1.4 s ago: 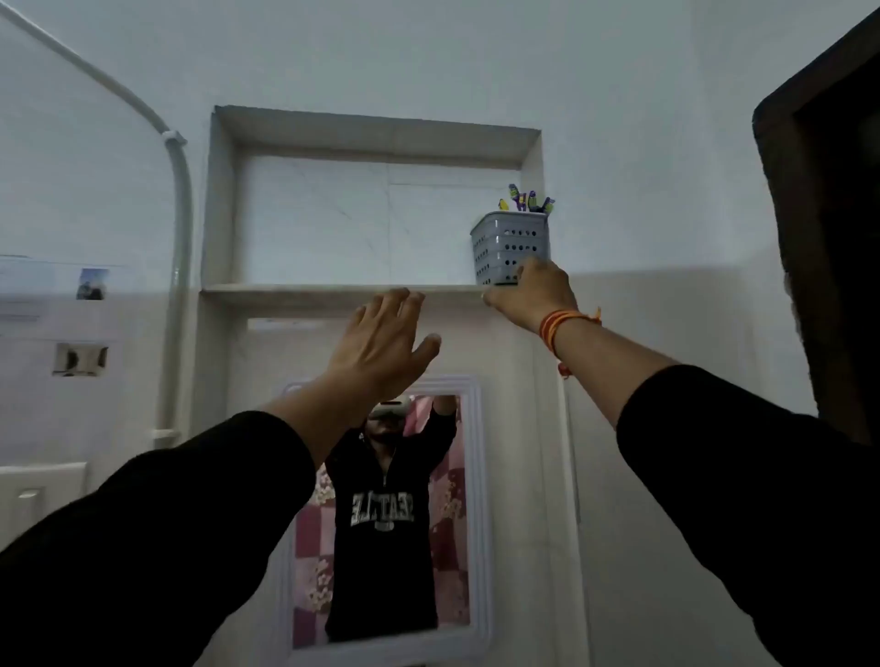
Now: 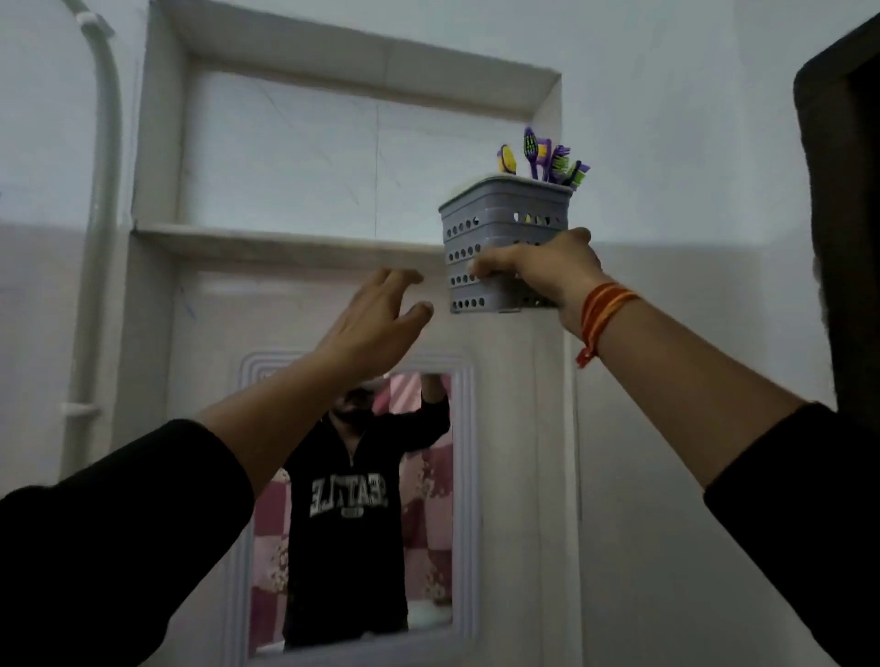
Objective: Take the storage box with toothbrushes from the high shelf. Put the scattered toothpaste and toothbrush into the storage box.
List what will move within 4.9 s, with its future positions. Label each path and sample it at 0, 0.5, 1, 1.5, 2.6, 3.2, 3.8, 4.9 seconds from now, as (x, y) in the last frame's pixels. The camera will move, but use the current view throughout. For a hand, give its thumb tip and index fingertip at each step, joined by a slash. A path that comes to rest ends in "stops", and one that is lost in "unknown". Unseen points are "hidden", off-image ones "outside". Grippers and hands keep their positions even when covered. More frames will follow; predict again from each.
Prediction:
gray perforated storage box with toothbrushes: (506, 245) outside outside outside outside outside outside outside
left hand: (428, 300)/(419, 274) outside outside outside outside outside outside outside
right hand: (465, 262)/(543, 241) outside/(530, 636) outside outside outside outside outside outside

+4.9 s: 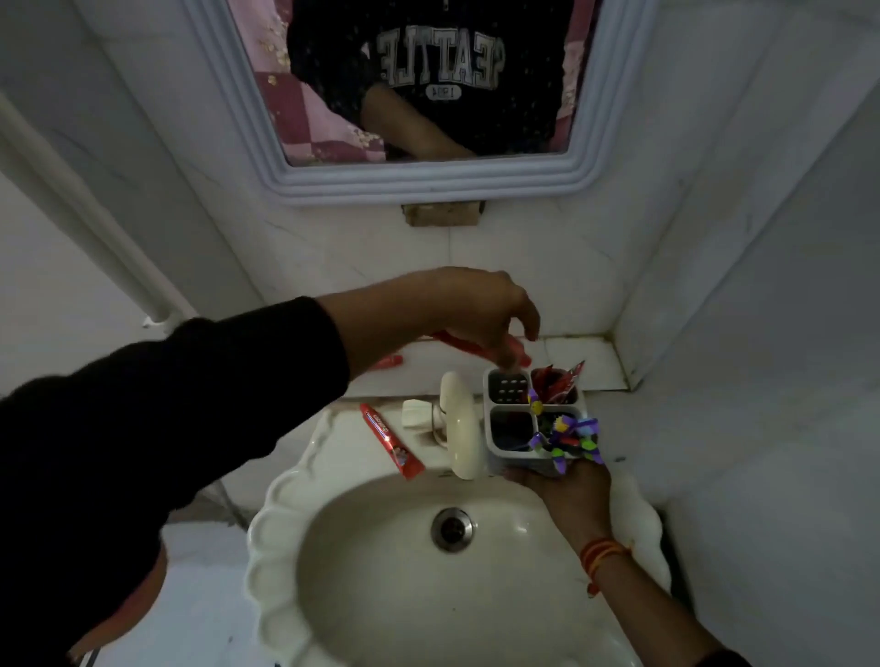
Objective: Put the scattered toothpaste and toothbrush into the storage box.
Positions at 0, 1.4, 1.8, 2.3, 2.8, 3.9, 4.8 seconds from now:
large red toothpaste tube: (474, 347) (507, 378) (518, 380) stops
small red toothpaste tube: (392, 441) (430, 354) (503, 378) stops
small red toothpaste tube: (381, 364) hidden hidden (361, 360) (455, 350) (508, 432) (510, 434)
small red toothpaste tube: (389, 348) (389, 348) (389, 348) (389, 348) (389, 348) (389, 348) (425, 343)
left hand: (519, 364)/(530, 329) (450, 358)/(434, 351) (524, 344)/(504, 347) (378, 369)/(388, 346) (468, 363)/(459, 348) (498, 330)/(489, 333) (437, 350)/(434, 341)

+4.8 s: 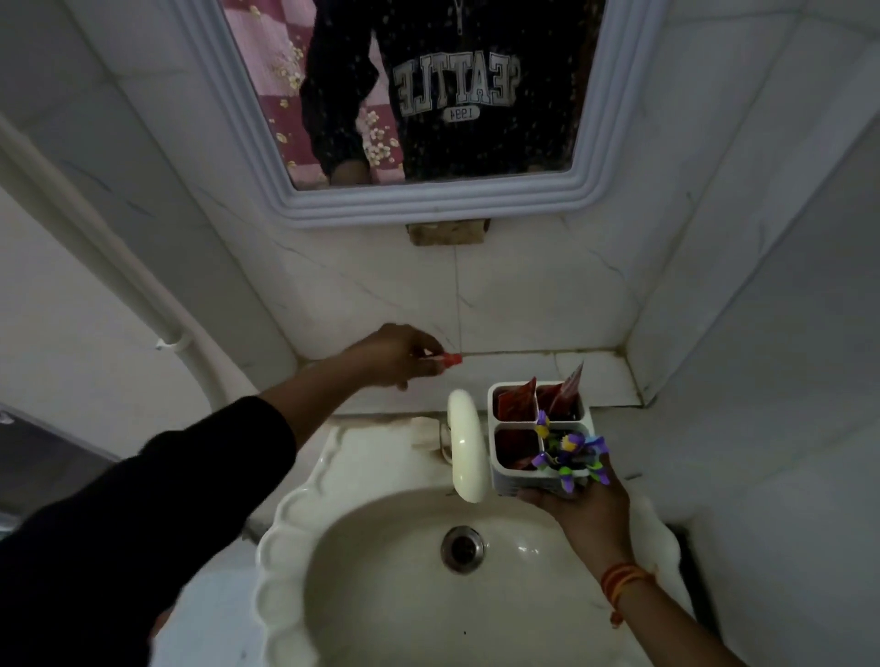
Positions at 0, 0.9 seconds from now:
left hand: (443, 367)/(440, 358) (490, 384)/(480, 398)

